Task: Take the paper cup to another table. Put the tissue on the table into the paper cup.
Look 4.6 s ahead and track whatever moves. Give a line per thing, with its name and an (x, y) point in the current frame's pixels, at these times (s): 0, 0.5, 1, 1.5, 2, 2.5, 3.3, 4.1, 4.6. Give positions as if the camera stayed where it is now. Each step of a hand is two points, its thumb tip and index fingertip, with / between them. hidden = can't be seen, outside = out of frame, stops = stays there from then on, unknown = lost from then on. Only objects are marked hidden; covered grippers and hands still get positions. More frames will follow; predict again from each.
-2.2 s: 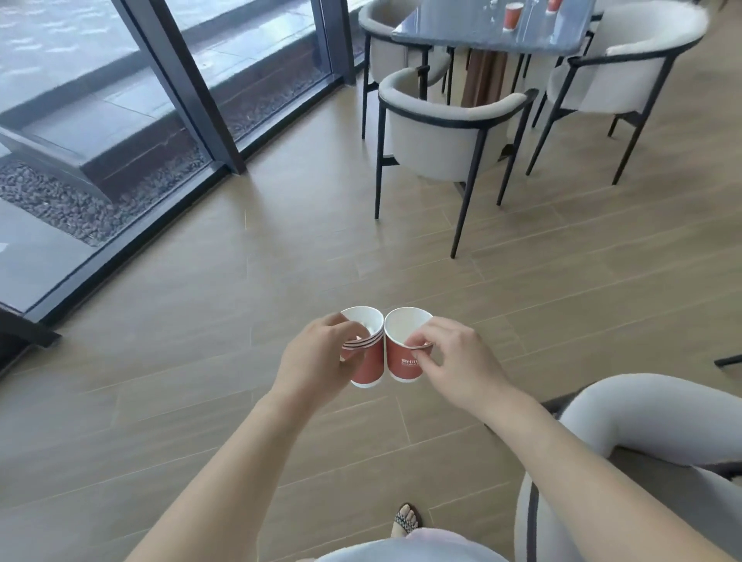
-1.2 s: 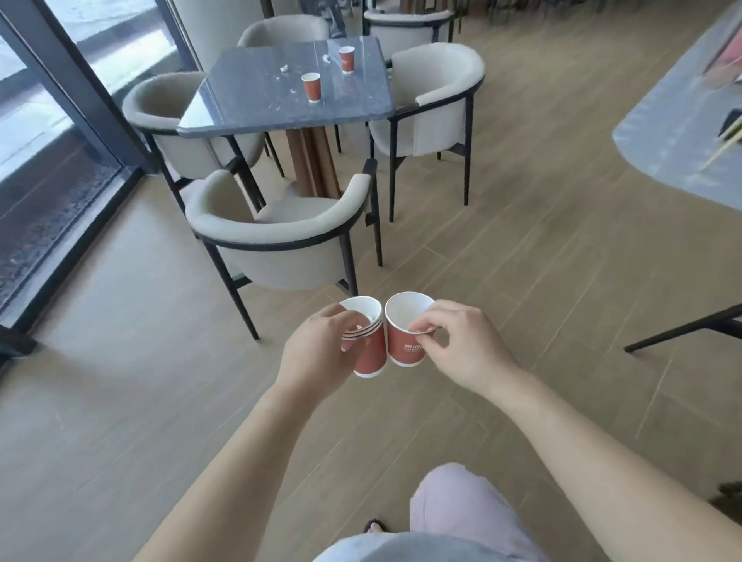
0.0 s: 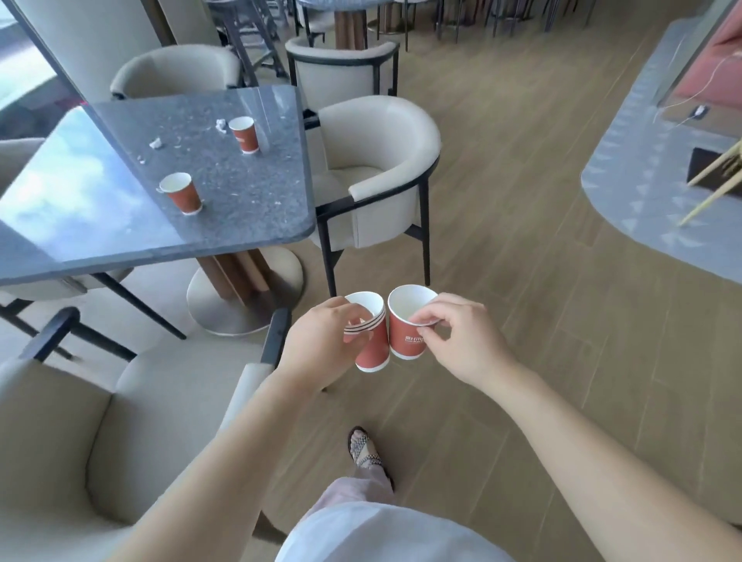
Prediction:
stack of red paper cups: (368, 331) (302, 208) (262, 169) (248, 172) (233, 171) (212, 164) stops
red paper cup: (410, 321) (333, 199) (286, 156) (263, 156) (253, 160) (238, 155) stops
left hand: (361, 332)/(369, 319) (297, 205)/(301, 198) (259, 174)/(264, 165) (254, 174)/(254, 170) (240, 173)/(241, 171) (216, 168)/(218, 163) (156, 177)/(158, 175) (145, 163)/(146, 159) (144, 163)/(144, 162)
right hand: (427, 329)/(411, 325) (341, 199)/(332, 197) (295, 150)/(287, 153) (271, 147)/(269, 152) (262, 154)/(261, 157) (246, 150)/(243, 153) (204, 143)/(203, 145) (183, 135)/(183, 137) (159, 142)/(152, 141)

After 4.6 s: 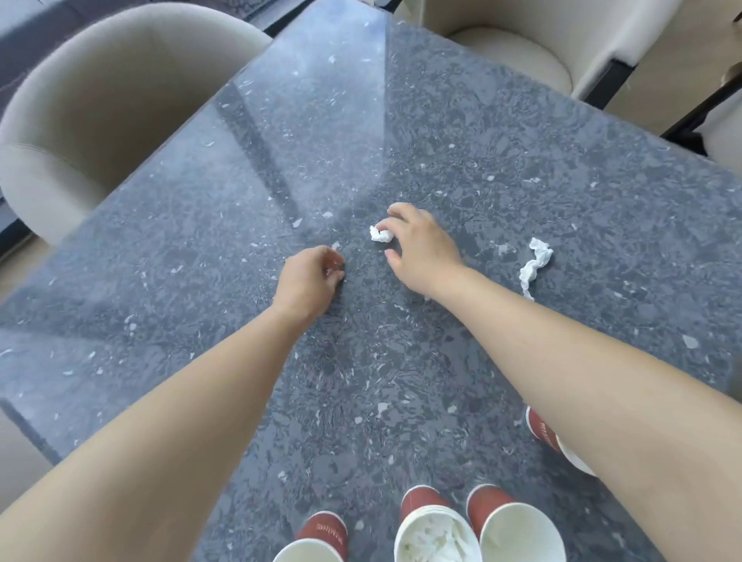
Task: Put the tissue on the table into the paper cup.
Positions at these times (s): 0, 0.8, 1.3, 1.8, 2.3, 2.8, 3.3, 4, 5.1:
stack of red paper cups: (434, 531) (434, 531) (434, 531) (434, 531) (434, 531) (434, 531) (437, 536) outside outside
red paper cup: (515, 528) (515, 528) (515, 528) (515, 528) (515, 528) (515, 528) (516, 533) outside outside
crumpled tissue wad: (380, 234) (517, 271) (504, 316) (532, 537) (540, 561) outside hidden hidden hidden
twisted tissue strip: (534, 265) (528, 254) (508, 318) (538, 552) outside outside hidden hidden hidden
small tissue scrap: hidden (425, 297) (410, 348) (427, 507) (429, 540) (450, 523) hidden hidden hidden
left hand: (338, 271)/(340, 261) (446, 304)/(452, 301) (438, 365)/(449, 362) outside/(486, 558) outside outside outside outside outside
right hand: (390, 246)/(381, 229) (517, 274)/(510, 272) (505, 323)/(491, 325) outside outside outside/(502, 556) outside outside outside

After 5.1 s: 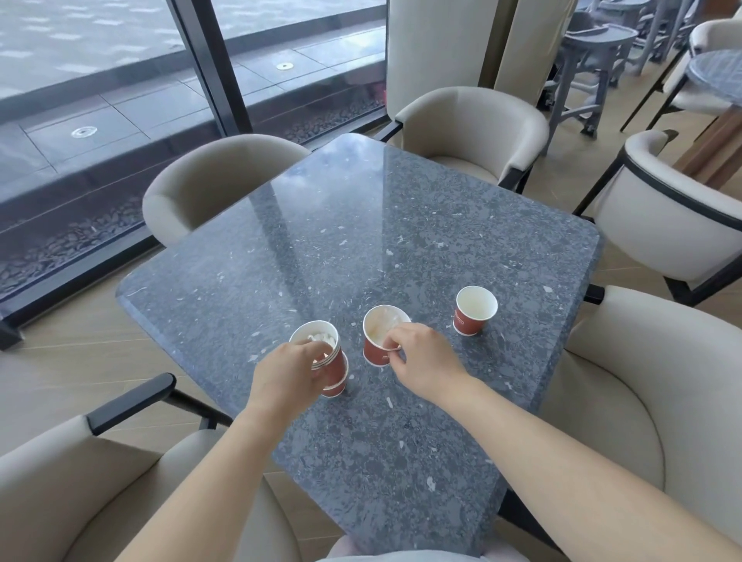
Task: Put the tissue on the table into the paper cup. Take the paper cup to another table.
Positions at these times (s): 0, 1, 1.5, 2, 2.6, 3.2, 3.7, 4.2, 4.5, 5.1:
stack of red paper cups: (320, 351) (426, 341) (426, 322) (436, 309) (434, 307) (474, 306) (704, 423) outside hidden hidden
red paper cup: (384, 334) (486, 319) (508, 277) (481, 297) (472, 305) (522, 306) outside outside hidden hidden
red paper cup: (333, 378) (423, 364) (424, 347) (433, 333) (430, 331) (463, 332) (650, 433) outside hidden hidden
red paper cup: (474, 311) (474, 311) (474, 311) (474, 311) (465, 327) (510, 336) (735, 458) outside hidden hidden
left hand: (324, 365)/(330, 352) (420, 353)/(433, 351) (421, 333)/(434, 329) (433, 320)/(442, 317) (431, 305)/(437, 299) (471, 304)/(485, 295) (693, 410)/(741, 399) outside unknown
right hand: (395, 348)/(388, 349) (497, 336)/(491, 340) (515, 296)/(507, 297) (492, 311)/(482, 315) (474, 311)/(472, 313) (530, 321)/(520, 309) outside outside unknown

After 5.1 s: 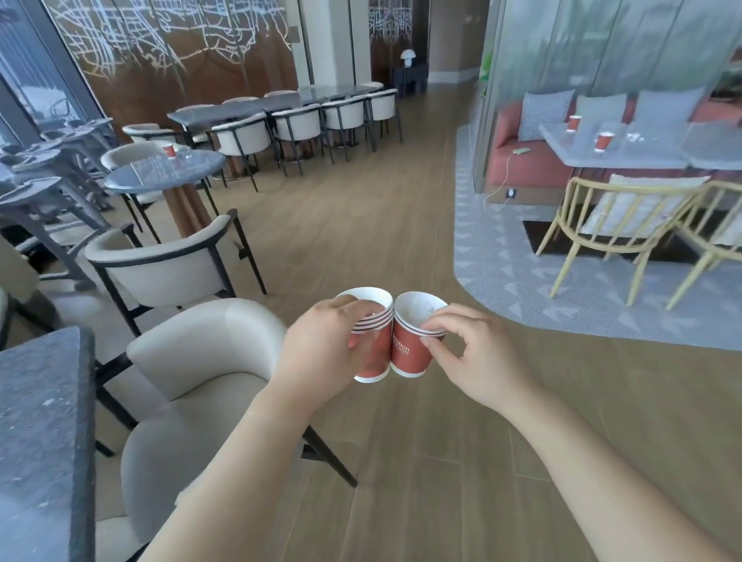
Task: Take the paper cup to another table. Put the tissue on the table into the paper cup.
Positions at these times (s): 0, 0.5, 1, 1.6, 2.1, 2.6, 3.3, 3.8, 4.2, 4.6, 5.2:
stack of red paper cups: (368, 334) (478, 326) (498, 263) (528, 227) (545, 201) (528, 165) (545, 139) (542, 135) (552, 133) (572, 132) (584, 143)
red paper cup: (417, 322) (528, 321) (535, 259) (560, 224) (570, 196) (548, 159) (560, 137) (558, 131) (567, 127) (590, 126) (604, 140)
red paper cup: (372, 358) (488, 340) (505, 257) (536, 215) (555, 186) (536, 152) (552, 126) (547, 123) (554, 121) (573, 119) hidden
red paper cup: (412, 353) (526, 335) (529, 245) (561, 202) (575, 173) (552, 139) (564, 118) (559, 112) (564, 107) (584, 106) hidden
left hand: (372, 325)/(384, 316) (485, 317)/(500, 304) (504, 246)/(514, 239) (536, 206)/(544, 201) (556, 179)/(560, 177) (535, 147)/(538, 146) (553, 122)/(556, 121) (546, 121)/(551, 118) (553, 120)/(558, 118) (571, 119)/(577, 117) (582, 129)/(586, 130)
right hand: (426, 337)/(422, 336) (537, 333)/(536, 329) (539, 257)/(540, 254) (566, 214)/(567, 210) (577, 187)/(576, 183) (552, 151)/(553, 149) (564, 130)/(565, 128) (557, 124)/(560, 122) (564, 118)/(567, 118) (586, 117)/(588, 115) (598, 131)/(600, 128)

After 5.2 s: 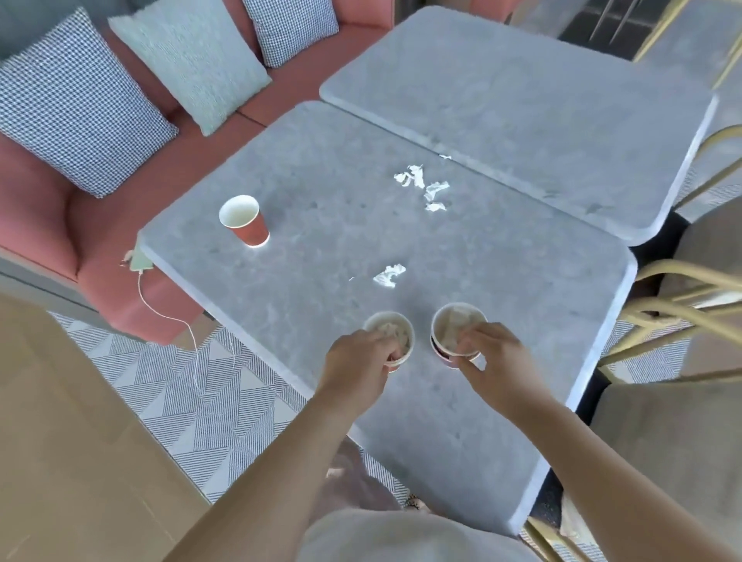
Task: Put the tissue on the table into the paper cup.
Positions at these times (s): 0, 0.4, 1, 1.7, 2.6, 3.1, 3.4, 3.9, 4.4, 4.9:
stack of red paper cups: (390, 340) (379, 318) stops
red paper cup: (458, 329) (427, 315) stops
red paper cup: (448, 355) (414, 336) (419, 334) (425, 332) stops
crumpled white tissue: (390, 275) (390, 275) (390, 275) (388, 276) (400, 226) (408, 192) (413, 195) stops
torn white tissue clump: (410, 176) (410, 176) (410, 176) (410, 176) (410, 176) (416, 175) (424, 185) (422, 175) (422, 177) (417, 191)
white tissue pieces: (436, 196) (436, 196) (436, 196) (436, 196) (436, 196) (436, 196) (438, 195) (433, 175) (433, 182) (426, 192)
tiny tissue scrap: (445, 156) (445, 156) (445, 156) (445, 156) (445, 156) (445, 156) (445, 156) (442, 156) (442, 185) hidden
left hand: (385, 363)/(396, 351) (379, 337)/(384, 326) (350, 262)/(351, 257) (356, 274)/(353, 276) (397, 225)/(405, 216) (412, 182)/(413, 181) (416, 186)/(420, 184) (412, 183)/(418, 161) (413, 182)/(418, 161) (409, 194)/(420, 180)
right hand: (459, 361)/(462, 355) (414, 336)/(419, 326) (398, 271)/(395, 267) (392, 264)/(388, 256) (433, 231)/(431, 222) (436, 205)/(434, 179) (437, 194)/(436, 190) (442, 168)/(443, 151) (444, 181)/(438, 168) (426, 193)/(421, 186)

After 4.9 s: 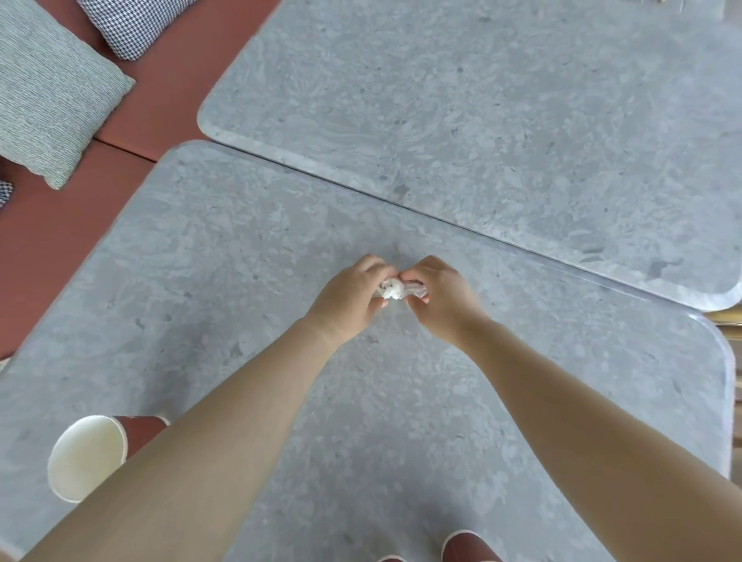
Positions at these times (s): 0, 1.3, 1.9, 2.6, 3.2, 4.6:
stack of red paper cups: (392, 559) (392, 559) (392, 559) (392, 559) (392, 559) (366, 556)
red paper cup: outside outside outside (434, 521) (417, 488) (470, 551)
red paper cup: (468, 548) hidden hidden (429, 509) (414, 486) (450, 536)
crumpled white tissue: (391, 290) outside outside hidden hidden hidden
torn white tissue clump: (394, 289) outside outside hidden hidden hidden
white tissue pieces: (409, 289) outside outside hidden hidden hidden
left hand: (384, 299)/(397, 272) outside outside outside (304, 505)/(301, 486) outside
right hand: (410, 292)/(399, 280) outside outside outside outside/(433, 556) outside

